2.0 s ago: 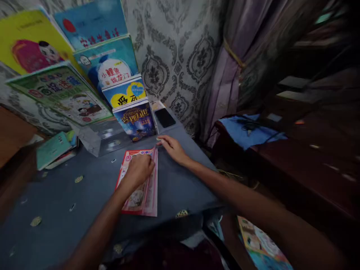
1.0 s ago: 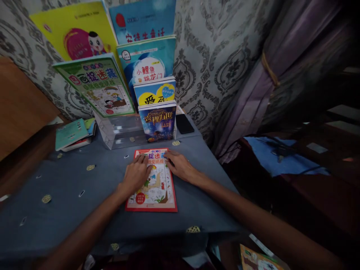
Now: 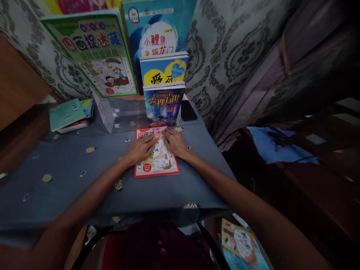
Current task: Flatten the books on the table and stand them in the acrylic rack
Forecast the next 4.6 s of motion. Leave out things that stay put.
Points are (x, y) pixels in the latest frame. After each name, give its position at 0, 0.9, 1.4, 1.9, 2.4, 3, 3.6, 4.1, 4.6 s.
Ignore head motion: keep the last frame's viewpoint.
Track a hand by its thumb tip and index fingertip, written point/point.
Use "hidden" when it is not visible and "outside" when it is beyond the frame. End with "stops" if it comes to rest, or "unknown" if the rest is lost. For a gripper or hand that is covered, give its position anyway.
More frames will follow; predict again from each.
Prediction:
left hand: (154, 147)/(158, 140) (165, 175)/(167, 169) (163, 176)/(167, 169) (146, 155)/(148, 141) (143, 142)/(144, 133) (143, 142)/(145, 133) (142, 142)/(141, 133) (142, 138)/(140, 133) unknown
right hand: (163, 138)/(160, 132) (174, 166)/(166, 161) (180, 179)/(168, 171) (180, 180)/(168, 172) (163, 176)/(156, 170) (152, 153)/(147, 145) (163, 153)/(163, 142) (163, 158)/(163, 147) (165, 149)/(164, 138)

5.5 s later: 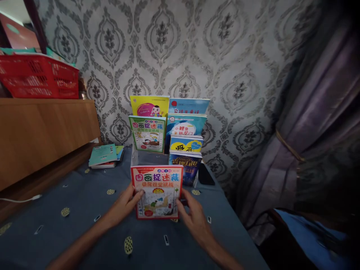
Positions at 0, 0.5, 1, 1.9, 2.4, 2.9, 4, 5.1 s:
red-bordered picture puzzle book: (157, 194) (148, 129) (148, 131) (149, 134) stops
left hand: (144, 191)/(146, 187) (137, 132)/(133, 123) unknown
right hand: (177, 199)/(174, 191) (166, 133)/(165, 135) (164, 133)/(163, 134) (164, 134)/(162, 126) (163, 137)/(161, 128) (161, 136)/(159, 130) (161, 134)/(159, 131) unknown

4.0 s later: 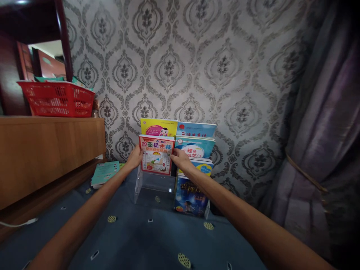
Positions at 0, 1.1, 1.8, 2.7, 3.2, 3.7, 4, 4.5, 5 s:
teal Journey to the West book: (105, 173) (105, 173) (107, 171) (104, 186) (110, 231) (114, 243) (146, 266) outside outside
left hand: (143, 149)/(143, 149) (144, 139)/(143, 141) (122, 175)/(117, 169) (102, 201)/(112, 191) (115, 237)/(119, 228) (110, 216)/(107, 208) (130, 237)/(123, 232) (172, 245)/(171, 240) outside

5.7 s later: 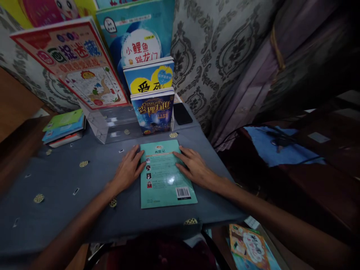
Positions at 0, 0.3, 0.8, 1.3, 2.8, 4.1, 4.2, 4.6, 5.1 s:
teal Journey to the West book: (165, 173) (165, 171) (165, 171) (165, 171) (166, 172) (147, 179) (147, 180) (147, 183) (147, 184)
left hand: (145, 162)/(144, 151) (143, 157)/(146, 147) (134, 152)/(138, 141) (135, 153)/(140, 143) (176, 152)/(177, 143) (183, 198)/(188, 185) (186, 197)/(190, 183) (171, 167)/(175, 158) (156, 154)/(156, 144)
right hand: (177, 164)/(172, 153) (169, 159)/(166, 149) (145, 154)/(140, 148) (145, 170)/(138, 166) (150, 215)/(138, 209) (189, 178)/(190, 187) (190, 176)/(191, 185) (187, 177)/(184, 182) (180, 180)/(182, 181)

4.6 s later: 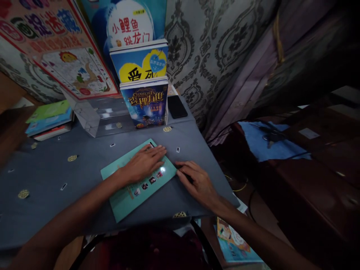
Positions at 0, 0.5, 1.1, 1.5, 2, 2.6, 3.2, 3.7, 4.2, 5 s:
teal Journey to the West book: (138, 177) (139, 178) (139, 165) (144, 165) (152, 160) (155, 151) stops
left hand: (163, 162)/(167, 152) (149, 148)/(148, 138) (142, 132)/(133, 133) (112, 191)/(120, 191) (128, 189)/(135, 189) (131, 177)/(145, 172) (136, 144)/(139, 138) (136, 138)/(139, 132) (136, 138)/(138, 134) (147, 137)/(152, 131)
right hand: (178, 172)/(175, 177) (171, 175)/(173, 176) (171, 159)/(167, 151) (178, 183)/(165, 180) (176, 190)/(168, 186) (176, 176)/(170, 174) (158, 165)/(155, 161) (139, 142)/(136, 131) (165, 135)/(161, 128) (170, 128)/(164, 120)

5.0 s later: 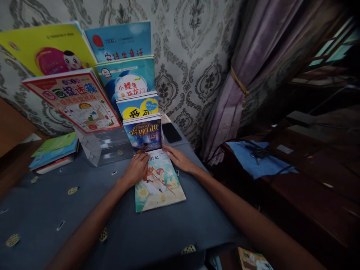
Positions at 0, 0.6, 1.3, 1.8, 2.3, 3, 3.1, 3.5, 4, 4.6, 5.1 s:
left hand: (147, 162)/(151, 157) (163, 173)/(173, 169) (167, 190)/(182, 192) (166, 196)/(183, 198) (138, 163)/(143, 158) (134, 162)/(141, 158) (134, 162)/(141, 158) (136, 163)/(141, 159) stops
right hand: (167, 153)/(161, 146) (165, 154)/(160, 149) (165, 157)/(160, 150) (165, 158)/(160, 150) (165, 159)/(160, 152) (137, 171)/(133, 167) (137, 175)/(133, 171) (137, 190)/(131, 186) (137, 217)/(130, 209) (150, 221)/(142, 212) (180, 210)/(172, 202)

